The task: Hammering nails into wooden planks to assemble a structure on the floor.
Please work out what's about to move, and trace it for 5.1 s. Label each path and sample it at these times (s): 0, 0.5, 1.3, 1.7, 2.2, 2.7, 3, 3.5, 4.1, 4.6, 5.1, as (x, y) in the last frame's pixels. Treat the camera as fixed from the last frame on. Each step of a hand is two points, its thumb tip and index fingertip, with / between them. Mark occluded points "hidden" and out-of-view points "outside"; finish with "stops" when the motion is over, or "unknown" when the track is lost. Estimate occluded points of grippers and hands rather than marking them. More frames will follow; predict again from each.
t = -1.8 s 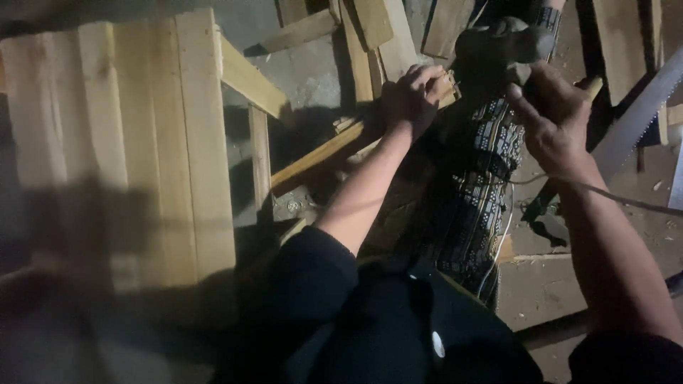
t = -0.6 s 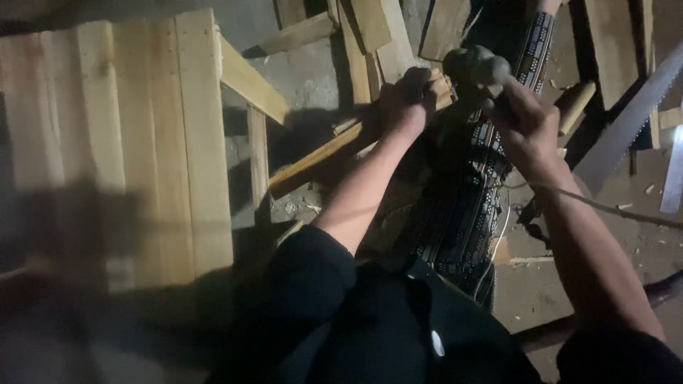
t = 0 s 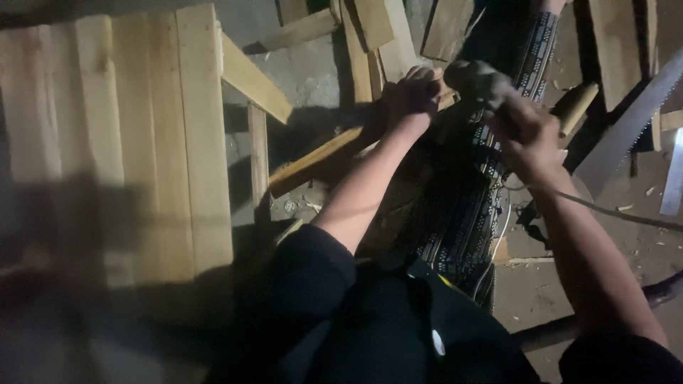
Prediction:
hammer: (502, 113) (499, 107) (516, 114) (522, 111) (514, 114) (500, 107) (509, 114) (498, 111) (518, 114) (492, 103) (512, 100)
left hand: (440, 88)/(439, 72) (443, 87)/(438, 79) (439, 95)/(434, 79) (437, 95)/(432, 77) (434, 91)/(433, 81) (438, 94)/(437, 92) (437, 93)/(428, 90) (442, 96)/(437, 86) (433, 93)/(427, 92) (431, 95)/(428, 89) (426, 90)/(440, 91)
right hand: (491, 120)/(494, 87) (489, 115)/(502, 83) (504, 115)/(506, 88) (512, 115)/(510, 110) (501, 119)/(515, 86) (481, 113)/(492, 94) (494, 119)/(504, 86) (485, 114)/(494, 88) (504, 118)/(508, 112) (481, 111)/(488, 83) (500, 102)/(503, 78)

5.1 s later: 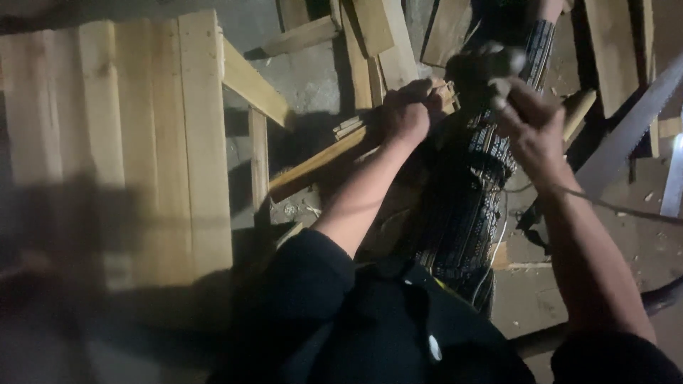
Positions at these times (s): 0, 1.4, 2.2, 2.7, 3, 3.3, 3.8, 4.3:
hammer: (508, 99) (506, 118) (497, 97) (489, 105) (504, 101) (503, 105) (505, 105) (504, 89)
left hand: (423, 90)/(436, 90) (436, 92)/(429, 86) (433, 97)/(430, 89) (433, 105)/(432, 84) (435, 95)/(431, 88) (434, 102)/(431, 97) (436, 96)/(431, 84) (436, 91)/(428, 89)
right hand: (495, 101)/(499, 77) (491, 118)/(495, 107) (491, 103)/(496, 82) (481, 110)/(491, 89) (492, 105)/(493, 82) (492, 110)/(494, 86) (492, 108)/(494, 89) (492, 95)/(496, 72)

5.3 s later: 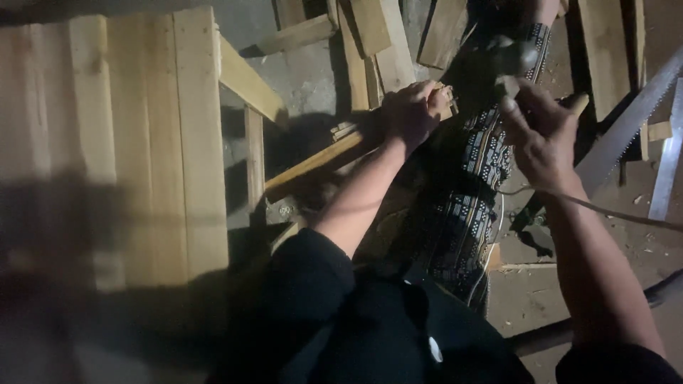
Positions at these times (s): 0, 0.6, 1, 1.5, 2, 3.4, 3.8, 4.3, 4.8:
hammer: (515, 97) (492, 100) (486, 99) (490, 103) (494, 99) (497, 113) (492, 110) (491, 111) (498, 113)
left hand: (439, 94)/(432, 89) (441, 94)/(438, 94) (441, 95)/(436, 95) (446, 94)/(436, 93) (439, 97)/(430, 92) (432, 93)/(425, 91) (428, 97)/(420, 99) (430, 99)/(426, 96) (433, 89)/(427, 93)
right hand: (503, 104)/(508, 77) (487, 107)/(485, 98) (487, 105)/(492, 86) (473, 105)/(484, 85) (480, 105)/(486, 85) (488, 119)/(487, 96) (482, 111)/(483, 100) (478, 110)/(484, 92) (482, 113)/(487, 93)

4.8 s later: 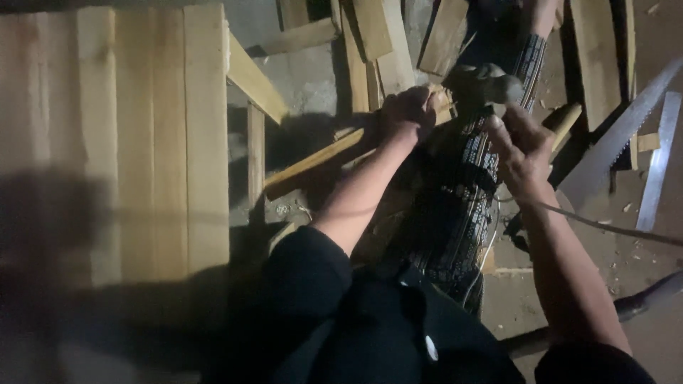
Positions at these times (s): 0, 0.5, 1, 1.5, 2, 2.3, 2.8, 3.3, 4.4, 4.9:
hammer: (502, 119) (508, 115) (508, 117) (581, 169) hidden hidden hidden hidden hidden hidden
narrow wooden plank: (355, 144) (356, 145) (358, 146) (358, 139) (381, 123) (398, 161) (382, 219) (367, 220) (440, 188) (506, 130)
left hand: (437, 95)/(430, 99) (435, 101)/(435, 96) (436, 100)/(439, 91) (442, 105)/(428, 73) (442, 100)/(429, 68) (417, 108)/(438, 108) (375, 192)/(414, 192) (369, 222)/(393, 187) (388, 167)/(399, 143) (334, 105)/(357, 117)
right hand: (486, 119)/(491, 100) (495, 119)/(495, 105) (497, 117)/(501, 104) (568, 166)/(571, 176) (488, 229)/(497, 215) (486, 225)/(491, 218) (580, 132)/(583, 94) (405, 193)/(407, 170) (557, 136)/(554, 110) unknown

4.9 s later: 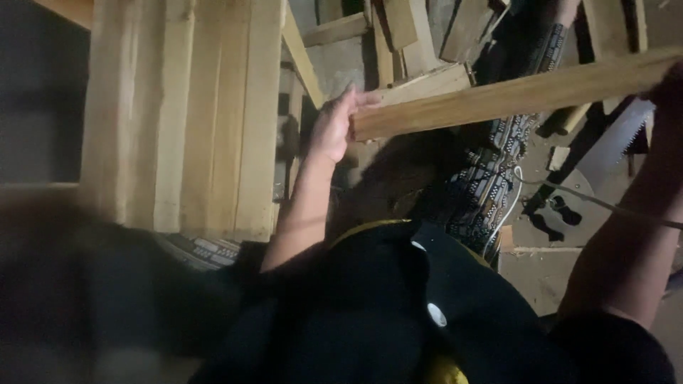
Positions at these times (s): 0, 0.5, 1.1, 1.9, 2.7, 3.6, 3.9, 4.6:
narrow wooden plank: (512, 96) (500, 93) (404, 91) (403, 95) (384, 106) (390, 97) (392, 111) (393, 97)
left hand: (353, 82)/(374, 94) (370, 89)/(371, 78) (333, 125)/(320, 121) (374, 140)/(344, 108) (401, 113)/(398, 80) (404, 109)/(394, 80) (402, 124)/(401, 89) (399, 110)/(409, 72)

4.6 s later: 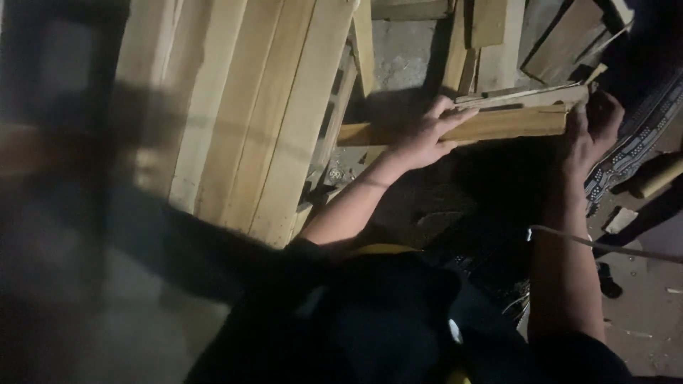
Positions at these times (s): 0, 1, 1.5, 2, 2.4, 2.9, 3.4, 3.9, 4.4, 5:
hammer: hidden hidden hidden hidden hidden hidden (615, 308) outside (595, 115) (589, 120)
narrow wooden plank: (452, 127) (433, 132) (428, 132) (434, 125) (431, 128) (430, 129) stops
left hand: (454, 143)/(478, 110) (494, 141)/(503, 96) (513, 130)/(525, 98) (523, 118)/(527, 90) (521, 118)/(523, 89) (520, 120)/(523, 90) (518, 118)/(523, 89) (518, 125)/(524, 93) (510, 121)/(512, 93) (509, 118)/(510, 113)
right hand: (580, 111)/(599, 96) (528, 111)/(597, 94) (527, 113)/(593, 93) outside (539, 254)/(540, 258) (522, 264)/(523, 257) (620, 283)/(630, 290) outside (581, 119)/(584, 109) (578, 122)/(586, 114)

